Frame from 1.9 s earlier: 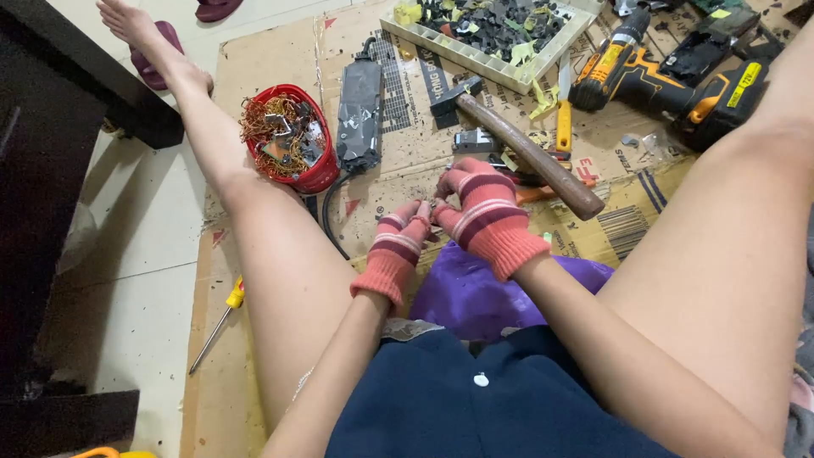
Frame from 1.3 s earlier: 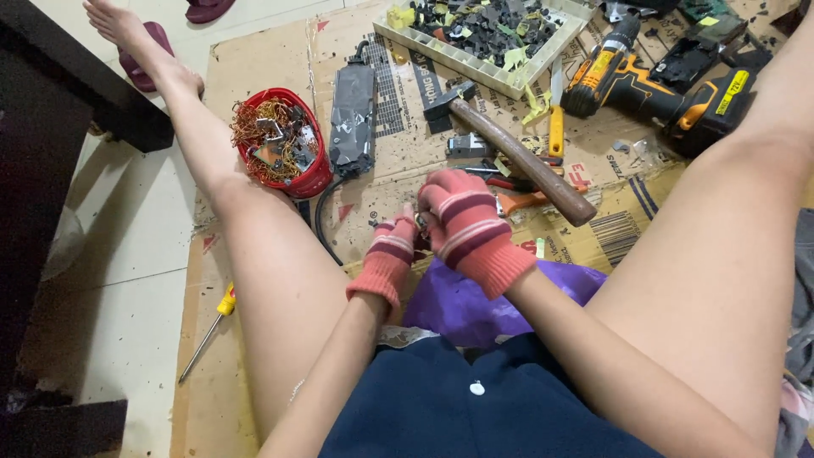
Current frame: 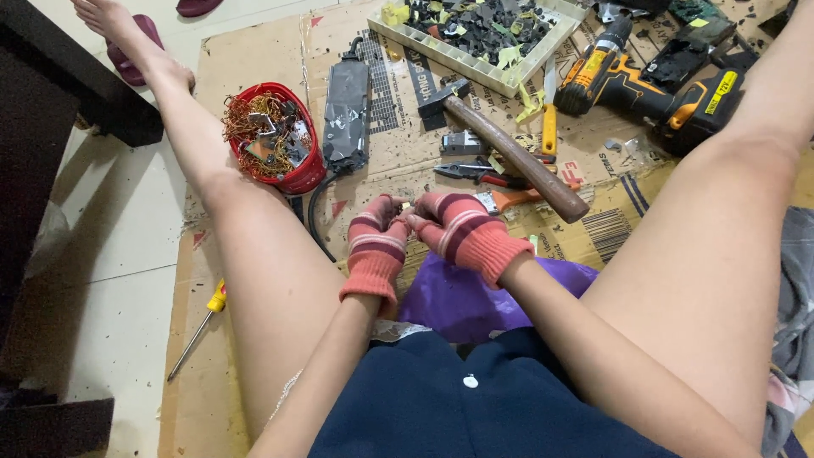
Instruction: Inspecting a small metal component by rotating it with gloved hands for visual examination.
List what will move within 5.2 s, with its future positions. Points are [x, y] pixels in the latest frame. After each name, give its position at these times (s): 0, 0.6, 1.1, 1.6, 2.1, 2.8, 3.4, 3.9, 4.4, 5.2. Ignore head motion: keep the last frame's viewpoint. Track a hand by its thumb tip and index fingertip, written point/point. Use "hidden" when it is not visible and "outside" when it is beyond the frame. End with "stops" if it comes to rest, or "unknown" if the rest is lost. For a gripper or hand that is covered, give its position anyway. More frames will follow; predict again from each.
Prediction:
small black component with yellow tape: [406, 207] [404, 206] [408, 208] [418, 204] [420, 201] [427, 209] [432, 207] [429, 216] [442, 219] [432, 218]
left hand: [413, 210]/[410, 201] [415, 207]/[410, 200] [406, 207]/[400, 202] [409, 199]/[403, 196] [422, 210]/[415, 193] [433, 207]/[423, 205] [442, 205]/[429, 200] [433, 200]/[425, 204] [440, 207]/[434, 207] [430, 201]/[437, 224]
right hand: [411, 219]/[413, 223] [420, 223]/[416, 223] [415, 226]/[419, 220] [424, 223]/[430, 212] [435, 216]/[442, 203] [443, 212]/[439, 212] [459, 208]/[450, 204] [453, 213]/[436, 216] [452, 221]/[450, 220] [458, 215]/[456, 209]

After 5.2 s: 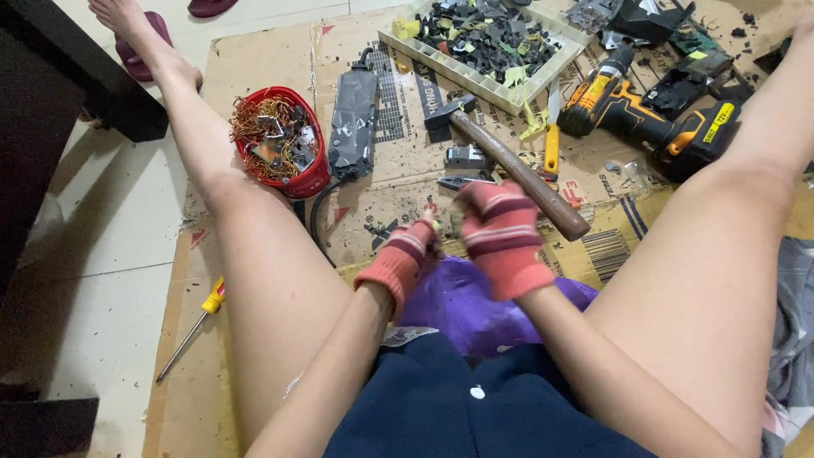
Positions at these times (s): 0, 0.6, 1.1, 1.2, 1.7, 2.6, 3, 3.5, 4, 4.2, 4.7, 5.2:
small black component with yellow tape: [434, 224] [385, 197] [379, 195] [381, 195] [356, 195] [406, 198] [412, 200] [419, 202] [425, 206] [432, 185] [426, 184] [424, 182]
left hand: [432, 207]/[439, 231] [384, 190]/[392, 197] [371, 181]/[384, 206] [374, 183]/[387, 208] [347, 186]/[360, 202] [388, 185]/[412, 207] [405, 187]/[413, 206] [430, 211]/[414, 194] [434, 224]/[419, 197] [438, 199]/[420, 186] [441, 189]/[432, 180] [436, 192]/[421, 178]
right hand: [460, 223]/[457, 216] [444, 225]/[440, 223] [456, 191]/[465, 164] [438, 202]/[452, 163] [455, 209]/[441, 201] [421, 194]/[424, 177] [424, 201]/[426, 191] [441, 203]/[430, 189] [433, 194]/[440, 186] [440, 179]/[447, 173] [437, 187]/[438, 174] [437, 185]/[439, 175]

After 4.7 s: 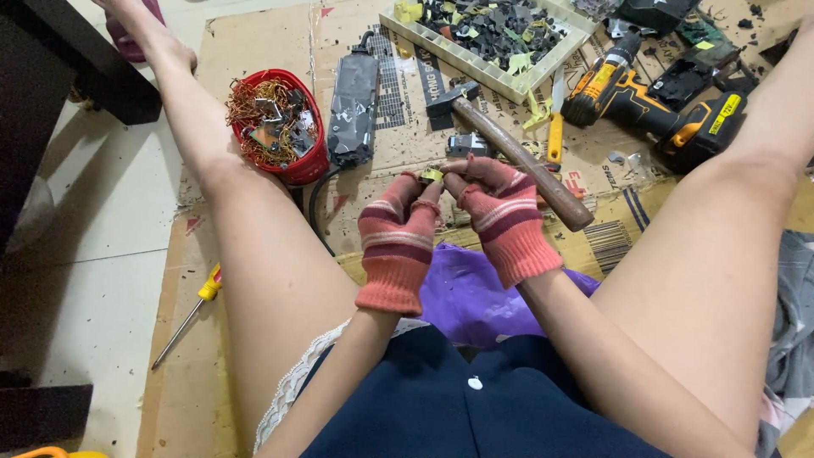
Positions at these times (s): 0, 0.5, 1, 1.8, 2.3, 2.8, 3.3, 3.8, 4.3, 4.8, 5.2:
small black component with yellow tape: [431, 176] [429, 174] [421, 177] [424, 210] [419, 217] [429, 221] stops
left hand: [447, 181]/[437, 172] [442, 184]/[427, 170] [429, 179]/[422, 177] [405, 198]/[418, 208] [420, 214]/[425, 219] [426, 209]/[424, 217] [426, 207]/[424, 219] [427, 208]/[426, 220] [428, 207]/[427, 217] [426, 204]/[420, 209] [428, 210]/[422, 212]
right hand: [442, 179]/[443, 167] [442, 177]/[444, 168] [435, 192]/[437, 178] [434, 209]/[426, 204] [423, 220]/[423, 215] [435, 221]/[429, 213] [438, 218]/[428, 211] [441, 218]/[431, 213] [439, 223]/[430, 219] stops

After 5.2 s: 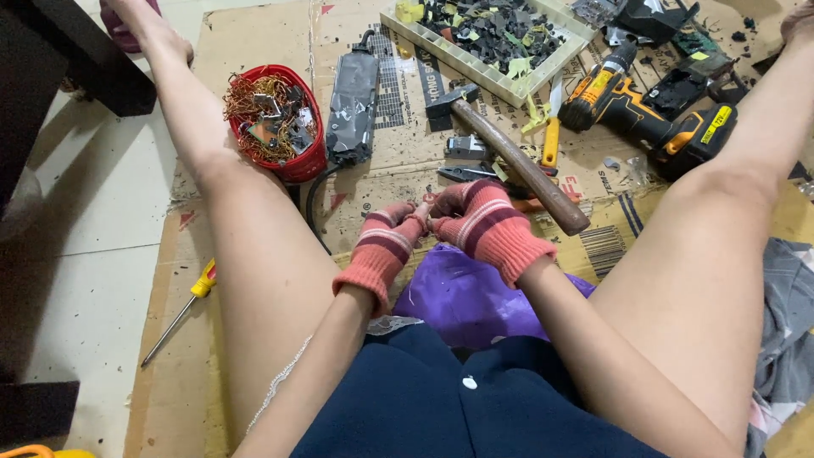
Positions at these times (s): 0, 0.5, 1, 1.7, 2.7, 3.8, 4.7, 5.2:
small black component with yellow tape: [426, 221] [427, 222] [427, 217] [431, 217] [422, 200] [432, 208] [432, 200] [425, 193]
left hand: [427, 210]/[420, 212] [431, 206]/[423, 211] [432, 202]/[425, 206] [430, 204]/[428, 207] [417, 183]/[426, 196] [424, 210]/[438, 219] [431, 207]/[438, 192] [427, 202]/[440, 182]
right hand: [433, 221]/[428, 220] [433, 220]/[427, 219] [436, 220]/[431, 210] [438, 220]/[430, 206] [461, 187]/[451, 188] [438, 196]/[442, 190] [441, 198]/[443, 184] [418, 213]/[422, 202]

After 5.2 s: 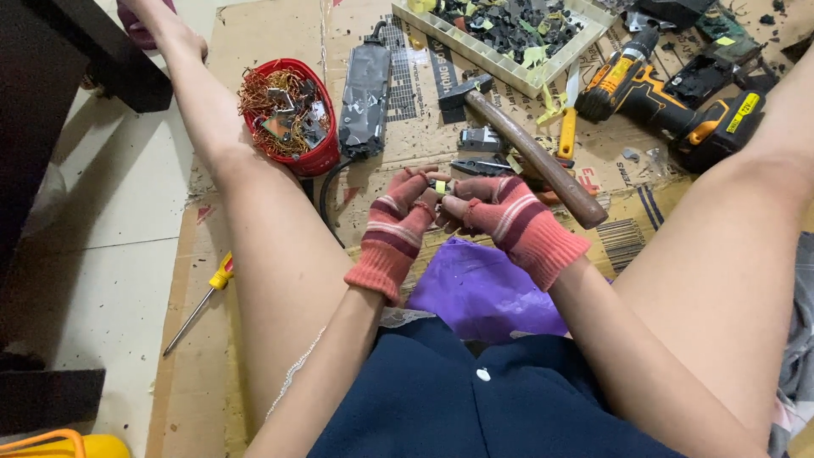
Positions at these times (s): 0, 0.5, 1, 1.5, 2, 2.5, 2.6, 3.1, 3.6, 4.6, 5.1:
small black component with yellow tape: [439, 187] [440, 193] [442, 203] [443, 203] [449, 211] [451, 190] [452, 187] [447, 185] [444, 192] [452, 206] [444, 210]
left hand: [440, 195]/[453, 176] [441, 192]/[448, 183] [442, 211]/[446, 197] [444, 205]/[445, 196] [441, 208]/[448, 200] [431, 184]/[446, 169] [427, 173]/[437, 177] [438, 184]/[445, 185] [438, 189]/[450, 184] [457, 185]/[461, 192] [454, 200]/[450, 206]
right hand: [432, 207]/[435, 196] [452, 204]/[440, 203] [449, 215]/[438, 215] [444, 210]/[441, 215] [456, 212]/[450, 222] [441, 203]/[453, 197] [442, 198]/[454, 176] [437, 198]/[448, 171] [441, 196]/[445, 180] [455, 198]/[454, 187] [446, 214]/[448, 204]

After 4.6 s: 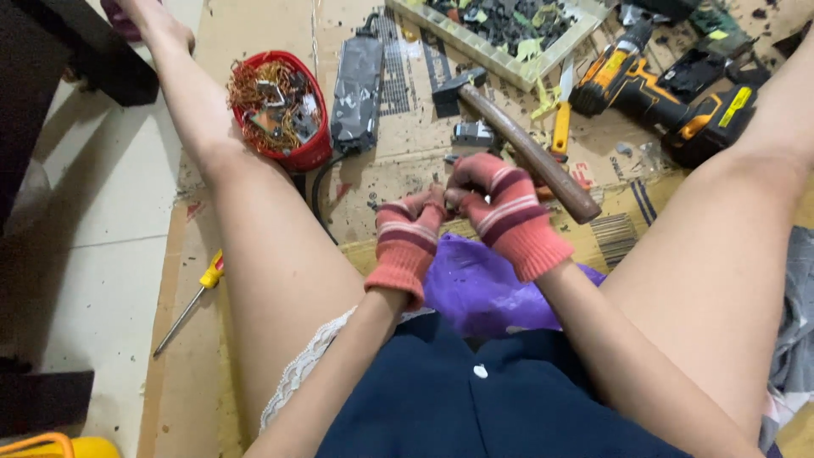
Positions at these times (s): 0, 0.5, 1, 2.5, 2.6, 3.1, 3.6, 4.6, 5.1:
left hand: [452, 183]/[456, 189] [448, 197]/[445, 204] [438, 191]/[439, 200] [454, 188]/[446, 196] [452, 183]/[444, 191] [454, 196]/[447, 201] [459, 195]/[448, 199] [431, 189]/[441, 197] [444, 200]/[442, 200]
right hand: [449, 196]/[449, 185] [441, 211]/[442, 202] [434, 209]/[435, 198] [446, 199]/[448, 192] [446, 194]/[451, 187] [453, 200]/[456, 195] [450, 207]/[456, 204] [435, 210]/[437, 186] [445, 213]/[449, 190]

